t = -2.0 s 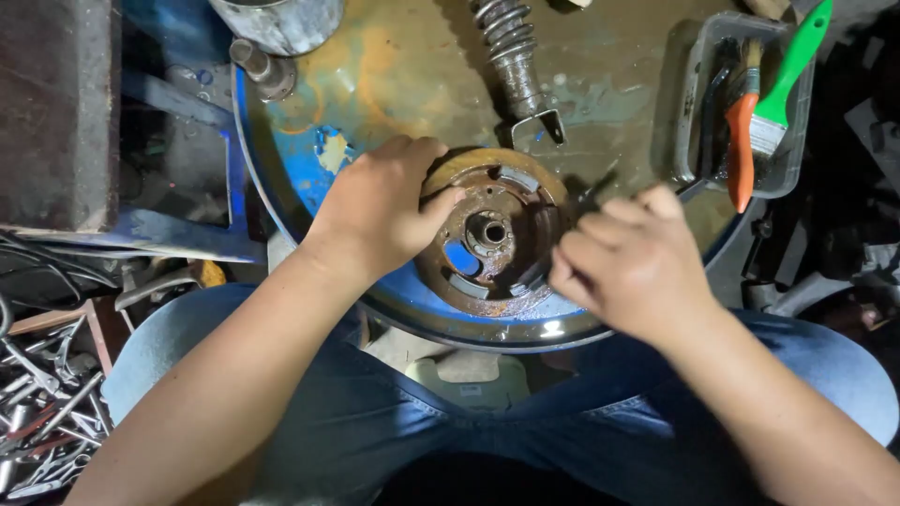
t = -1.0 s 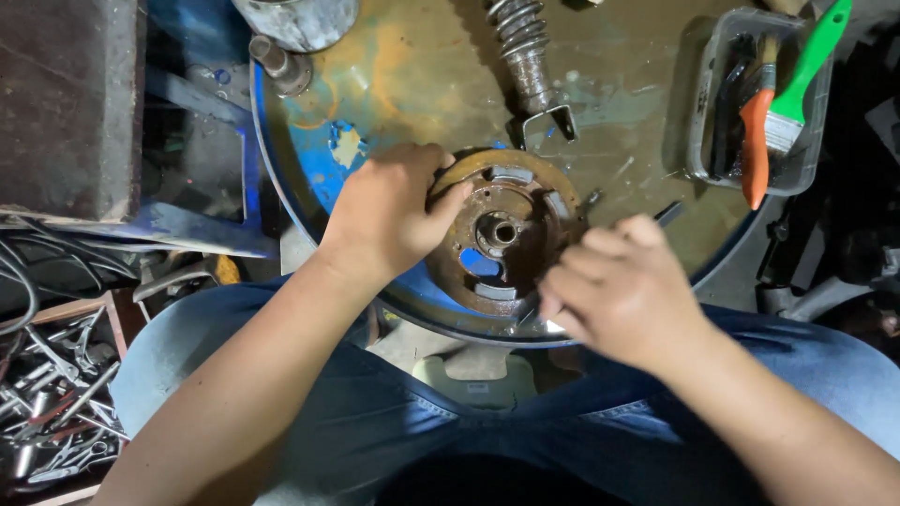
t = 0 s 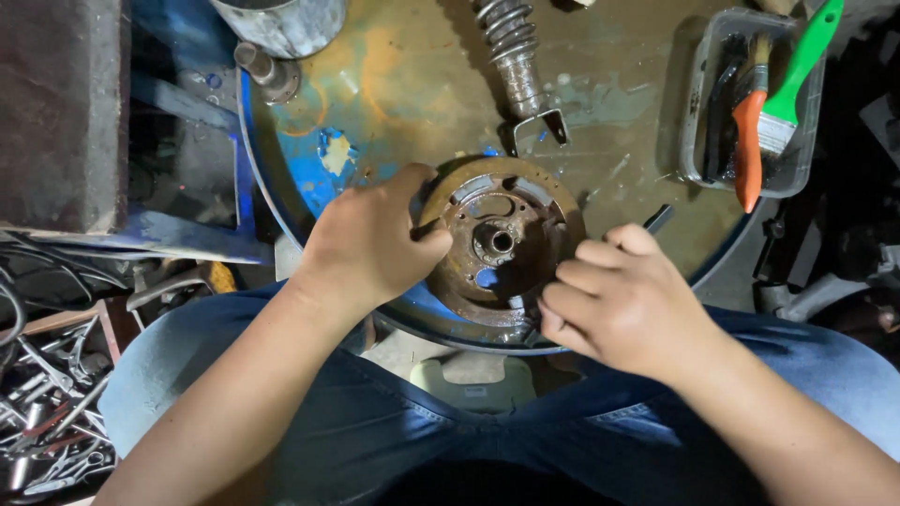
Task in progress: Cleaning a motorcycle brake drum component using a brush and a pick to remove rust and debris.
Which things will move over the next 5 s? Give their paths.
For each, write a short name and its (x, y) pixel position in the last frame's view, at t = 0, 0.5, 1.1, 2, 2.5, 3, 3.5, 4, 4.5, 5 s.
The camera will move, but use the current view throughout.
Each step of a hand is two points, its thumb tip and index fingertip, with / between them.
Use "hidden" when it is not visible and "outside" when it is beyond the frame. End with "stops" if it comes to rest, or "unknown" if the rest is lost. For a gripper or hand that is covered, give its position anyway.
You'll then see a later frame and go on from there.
rusty round metal drum: (501, 242) (501, 243) (490, 244) (495, 245) (489, 216) (484, 222) stops
small black wire brush: (532, 332) (540, 329) (576, 249) (573, 241) (570, 234) (566, 233) (564, 240) (552, 259) (560, 253) (547, 263)
left hand: (438, 227)/(430, 174) (448, 206)/(446, 172) (442, 237)/(409, 212) (457, 207)/(432, 191) (445, 185)/(419, 178) (433, 204)/(401, 208) (445, 191)/(408, 191) (440, 196)/(402, 190) (450, 198)/(416, 179) (438, 197)/(418, 178)
right hand: (542, 288)/(578, 314) (539, 305)/(569, 323) (599, 210)/(630, 241) (598, 201)/(629, 230) (599, 194)/(624, 225) (591, 198)/(619, 225) (585, 211)/(616, 233) (574, 229)/(602, 252) (580, 224)/(606, 244) (567, 238)/(596, 258)

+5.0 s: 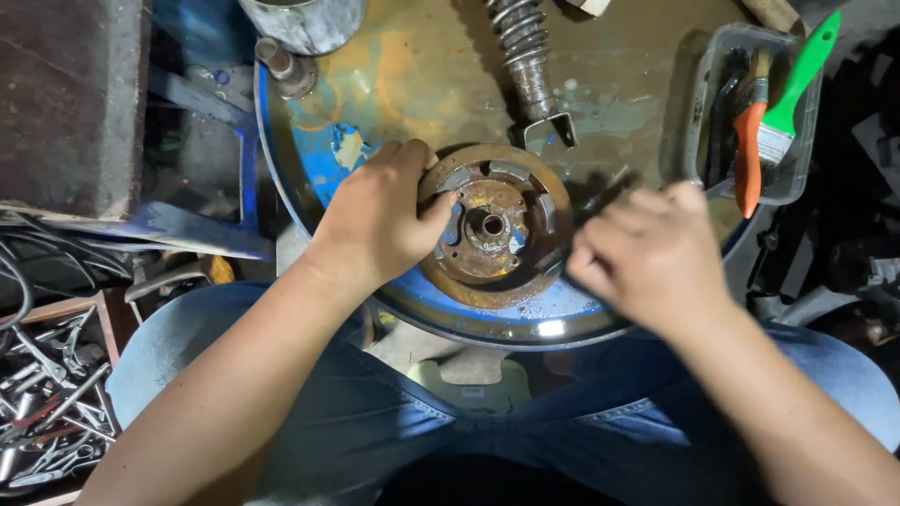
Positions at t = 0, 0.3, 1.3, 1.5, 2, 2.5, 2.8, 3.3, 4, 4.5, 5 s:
rusty round metal drum: (492, 225) (490, 226) (488, 231) (489, 236) (490, 236) (490, 235) (487, 238) (484, 246) (483, 247) (483, 248) (497, 220)
small black wire brush: (553, 261) (548, 269) (559, 261) (540, 287) (523, 305) (524, 304) (548, 277) (556, 271) (522, 306) (513, 314) (542, 267)
left hand: (447, 194)/(428, 176) (441, 199)/(418, 184) (434, 220)/(403, 229) (449, 231)/(387, 265) (450, 195)/(412, 207) (449, 194)/(417, 195) (437, 208)/(404, 211) (446, 204)/(409, 206) (443, 203)/(425, 207) (438, 197)/(433, 200) (438, 185)/(426, 177)
right hand: (573, 238)/(600, 258) (570, 244)/(593, 264) (592, 227)/(608, 254) (571, 255)/(583, 286) (546, 280)/(557, 312) (555, 270)/(569, 303) (581, 243)/(594, 272) (589, 229)/(608, 261) (544, 271)/(564, 303) (538, 278)/(560, 302) (570, 227)/(600, 260)

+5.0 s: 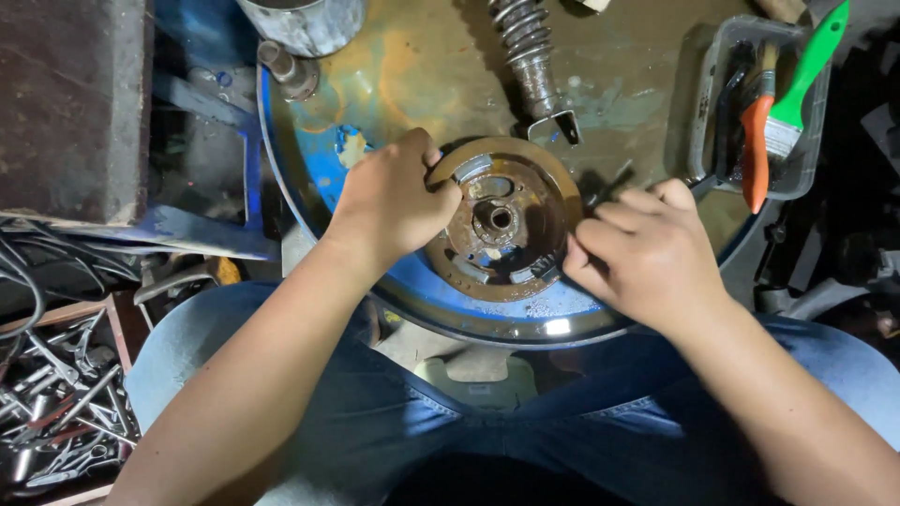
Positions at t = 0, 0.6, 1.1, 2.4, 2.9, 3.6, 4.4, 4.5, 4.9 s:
small black wire brush: (547, 266) (560, 250) (561, 255) (525, 307) (532, 307) (565, 239) (548, 263) (569, 236) (548, 264)
left hand: (442, 185)/(429, 178) (462, 179)/(437, 182) (466, 192)/(449, 170) (471, 194)/(442, 177) (456, 191)/(439, 177) (445, 175)/(434, 158) (455, 156)/(436, 92) (454, 154)/(444, 106) (446, 146)/(444, 142)
right hand: (574, 226)/(605, 258) (593, 213)/(607, 246) (602, 218)/(606, 253) (543, 268)/(573, 293) (548, 265)/(575, 292) (599, 201)/(626, 238) (581, 233)/(596, 270) (605, 197)/(627, 230) (581, 232)/(591, 269)

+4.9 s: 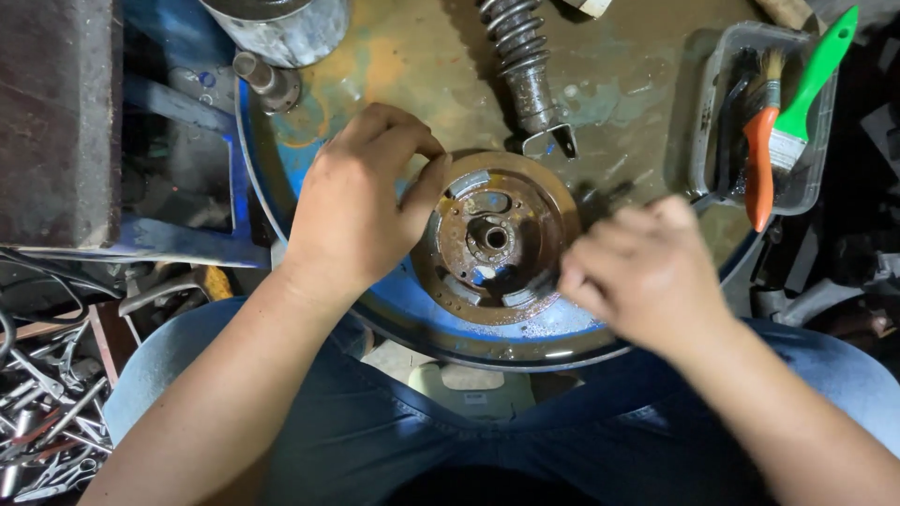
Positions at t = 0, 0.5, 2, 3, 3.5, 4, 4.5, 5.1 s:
small black wire brush: (546, 281) (550, 274) (565, 252) (575, 247) (572, 245) (574, 237) (574, 215) (566, 202)
left hand: (438, 163)/(436, 158) (441, 168)/(437, 162) (459, 192)/(454, 168) (463, 191)/(457, 162) (462, 185)/(452, 160) (457, 182)/(448, 156) (460, 184)/(450, 160) (463, 187)/(453, 163)
right hand: (579, 248)/(591, 286) (582, 241)/(593, 274) (604, 217)/(616, 252) (608, 208)/(638, 247) (607, 205)/(633, 244) (611, 199)/(638, 237) (613, 176)/(640, 217) (593, 171)/(626, 204)

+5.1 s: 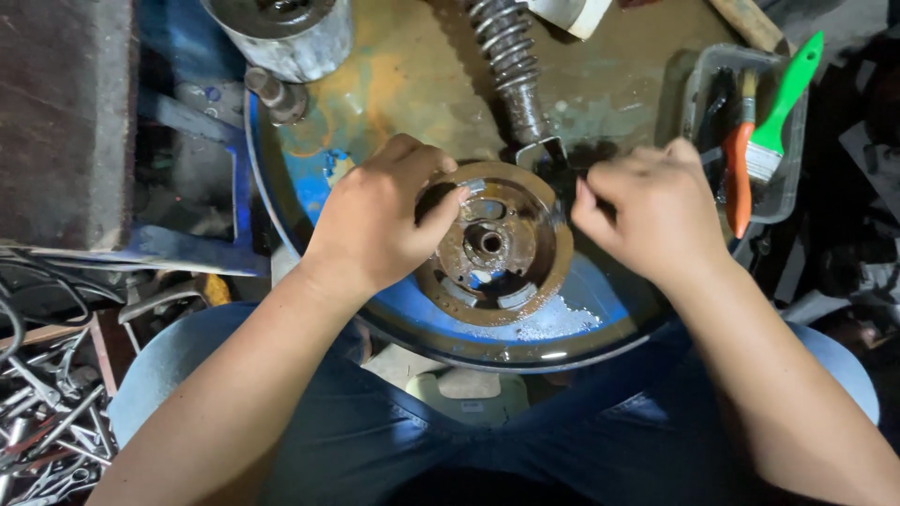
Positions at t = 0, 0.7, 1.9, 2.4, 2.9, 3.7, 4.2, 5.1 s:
small black wire brush: (558, 211) (557, 206) (533, 175) (532, 168) (536, 168) (551, 189) (564, 215) (425, 256)
left hand: (461, 195)/(452, 172) (455, 198)/(445, 178) (449, 201)/(440, 170) (446, 201)/(439, 172) (444, 206)/(433, 175) (447, 214)/(434, 181) (442, 211)/(431, 187) (387, 176)/(408, 151)
right hand: (584, 181)/(615, 213) (578, 170)/(615, 203) (561, 131)/(593, 167) (556, 126)/(584, 156) (559, 130)/(591, 165) (566, 148)/(602, 179) (574, 177)/(613, 200) (457, 263)/(429, 263)

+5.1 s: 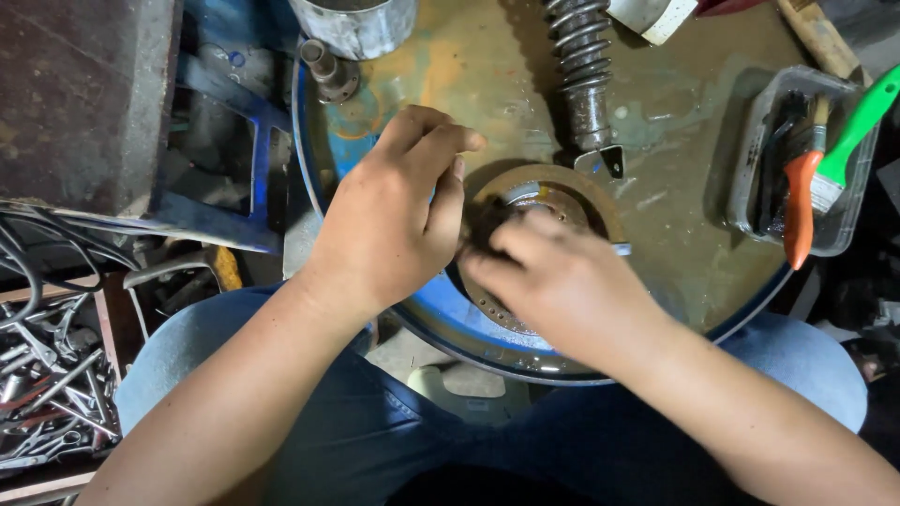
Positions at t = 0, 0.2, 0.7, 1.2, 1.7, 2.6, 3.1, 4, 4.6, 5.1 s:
small black wire brush: (471, 256) (506, 168) (509, 160) (513, 144) (537, 137) (505, 314) (521, 318) (582, 289) (626, 237) (813, 133)
left hand: (449, 170)/(473, 145) (448, 169)/(472, 146) (451, 166)/(475, 147) (453, 169)/(475, 143) (447, 163)/(474, 144) (442, 164)/(472, 140) (443, 166)/(471, 141) (477, 183)/(478, 150) (485, 182)/(482, 149) (491, 183)/(485, 147)
right hand: (502, 266)/(475, 263) (520, 188)/(568, 205) (521, 185)/(545, 186) (542, 166)/(551, 167) (563, 171)/(556, 156) (573, 335)/(523, 325) (586, 339)/(534, 325) (646, 318)/(602, 290) (674, 278)/(641, 245) (824, 191)/(818, 143)

